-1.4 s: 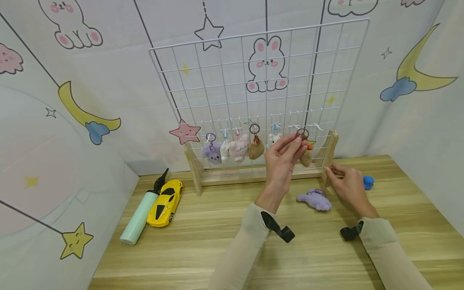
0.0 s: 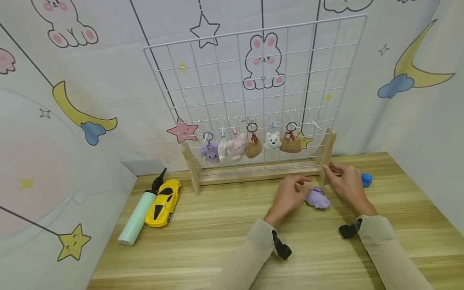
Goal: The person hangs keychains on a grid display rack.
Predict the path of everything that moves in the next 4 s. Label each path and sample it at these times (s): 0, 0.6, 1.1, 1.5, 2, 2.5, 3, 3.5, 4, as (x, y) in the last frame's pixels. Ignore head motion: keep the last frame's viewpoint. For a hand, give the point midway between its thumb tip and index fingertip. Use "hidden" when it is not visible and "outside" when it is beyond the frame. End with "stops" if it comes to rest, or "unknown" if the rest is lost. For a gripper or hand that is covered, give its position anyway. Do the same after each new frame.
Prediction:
purple plush keychain: (318, 199) (317, 200) (314, 201) (313, 203) (312, 198) (317, 174) (325, 157) (324, 152) (318, 147)
left hand: (305, 184) (305, 193) (298, 185) (300, 186) (305, 180) (308, 158) (314, 139) (312, 136) (307, 137)

